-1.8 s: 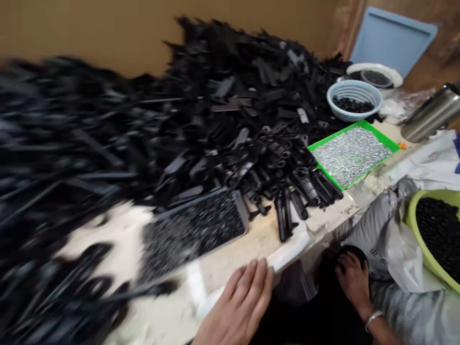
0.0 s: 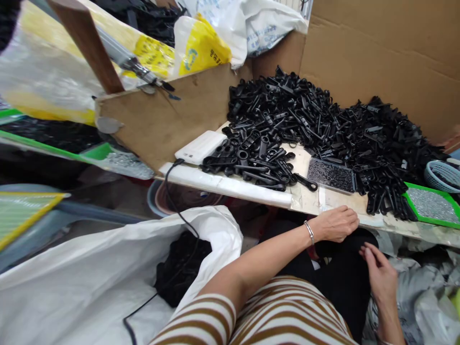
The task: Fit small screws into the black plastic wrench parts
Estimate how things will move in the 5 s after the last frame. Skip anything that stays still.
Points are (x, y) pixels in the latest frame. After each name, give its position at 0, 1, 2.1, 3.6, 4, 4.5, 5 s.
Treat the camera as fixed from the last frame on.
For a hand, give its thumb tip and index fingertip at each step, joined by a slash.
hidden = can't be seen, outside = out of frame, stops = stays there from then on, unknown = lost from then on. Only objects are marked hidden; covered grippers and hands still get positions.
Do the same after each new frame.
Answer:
black plastic wrench part: (305, 182) (305, 182) (315, 197) (320, 193) stops
left hand: (353, 228)/(354, 223) (280, 174)/(284, 176) (305, 198)/(307, 203) (312, 177)/(313, 182) (307, 174)/(311, 182) (310, 165)/(318, 169) (314, 170)/(314, 178)
right hand: (367, 249)/(364, 243) (326, 187)/(320, 184) (325, 200)/(324, 208) (335, 179)/(334, 183) (339, 176)/(338, 177) (333, 173)/(333, 174) (342, 177)/(344, 177)

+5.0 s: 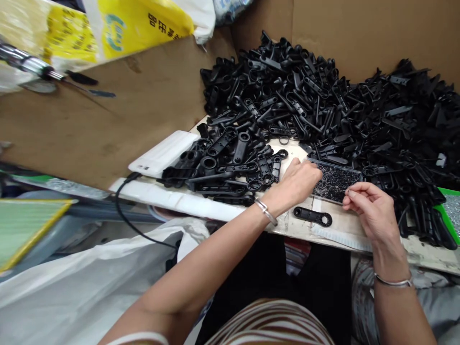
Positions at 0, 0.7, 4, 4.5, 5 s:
left hand: (311, 178)/(312, 189) (314, 181)/(313, 188) (321, 205)/(326, 203) (328, 214)/(320, 202) (330, 220)/(323, 204)

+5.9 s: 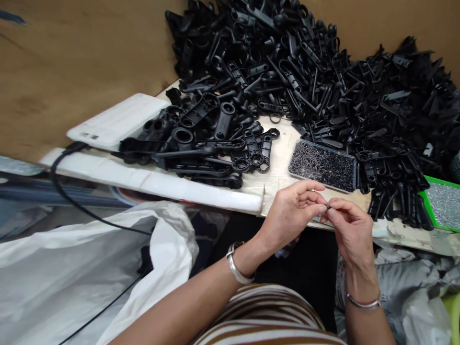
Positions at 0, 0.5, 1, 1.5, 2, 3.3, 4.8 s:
black plastic wrench part: (308, 207) (308, 207) (308, 207) (311, 202) (318, 210) (322, 211) (334, 220)
left hand: (329, 210)/(324, 192) (326, 211)/(325, 196) (320, 211)/(327, 203) (303, 205)/(307, 203) (304, 215)/(310, 217) (306, 213)/(314, 216) (328, 231)/(335, 221)
right hand: (327, 211)/(330, 206) (328, 211)/(327, 208) (330, 215)/(324, 212) (337, 214)/(333, 216) (332, 215)/(327, 217) (326, 214)/(328, 227) (347, 213)/(346, 194)

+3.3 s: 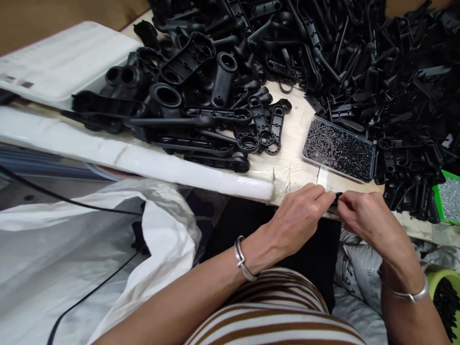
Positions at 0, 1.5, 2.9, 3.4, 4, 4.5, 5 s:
black plastic wrench part: (335, 199) (350, 211) (401, 197) hidden hidden hidden hidden
black plastic wrench part: (275, 129) (275, 129) (275, 129) (320, 188) (319, 191) stops
left hand: (320, 202)/(328, 206) (351, 226)/(360, 216) (251, 109)/(262, 126) (308, 179)/(313, 191) (309, 198)/(315, 194) (311, 196)/(317, 195) (310, 197)/(313, 195)
right hand: (341, 203)/(342, 218) (371, 207)/(364, 184) (411, 199)/(416, 185) (370, 174)/(362, 168) (351, 165)/(349, 168) (345, 189)/(336, 195) (330, 200)/(329, 208)

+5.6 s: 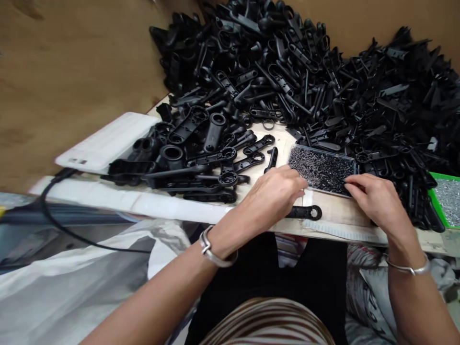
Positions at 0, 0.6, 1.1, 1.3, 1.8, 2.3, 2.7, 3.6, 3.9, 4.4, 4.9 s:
left hand: (301, 192)/(301, 197) (308, 172)/(308, 181) (313, 169)/(319, 175) (315, 170)/(319, 173) (321, 171)/(324, 172) (315, 173)/(319, 169) (321, 185)/(328, 178) (323, 197)/(329, 186) (325, 196)/(328, 187) (311, 214)/(317, 200) (300, 224)/(308, 214)
right hand: (349, 185)/(343, 183) (337, 175)/(336, 180) (342, 174)/(337, 180) (338, 174)/(339, 176) (325, 172)/(324, 180) (325, 173)/(326, 180) (332, 189)/(328, 184) (328, 197)/(327, 198) (327, 198)/(325, 197) (329, 205)/(329, 210) (321, 221)/(319, 228)

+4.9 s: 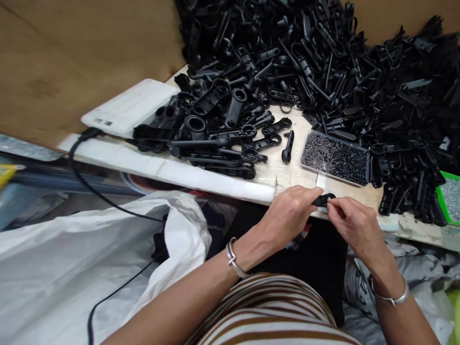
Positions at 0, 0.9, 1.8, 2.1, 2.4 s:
black plastic wrench part: (321, 200) (321, 201) (335, 206) (334, 206) (374, 205)
left hand: (311, 206)/(320, 197) (312, 206)/(322, 204) (327, 214)/(337, 209) (327, 214)/(336, 211) (325, 207)/(330, 197)
right hand: (333, 204)/(329, 210) (331, 205)/(334, 218) (339, 208)/(344, 195) (335, 203)/(338, 197) (381, 202)/(380, 182)

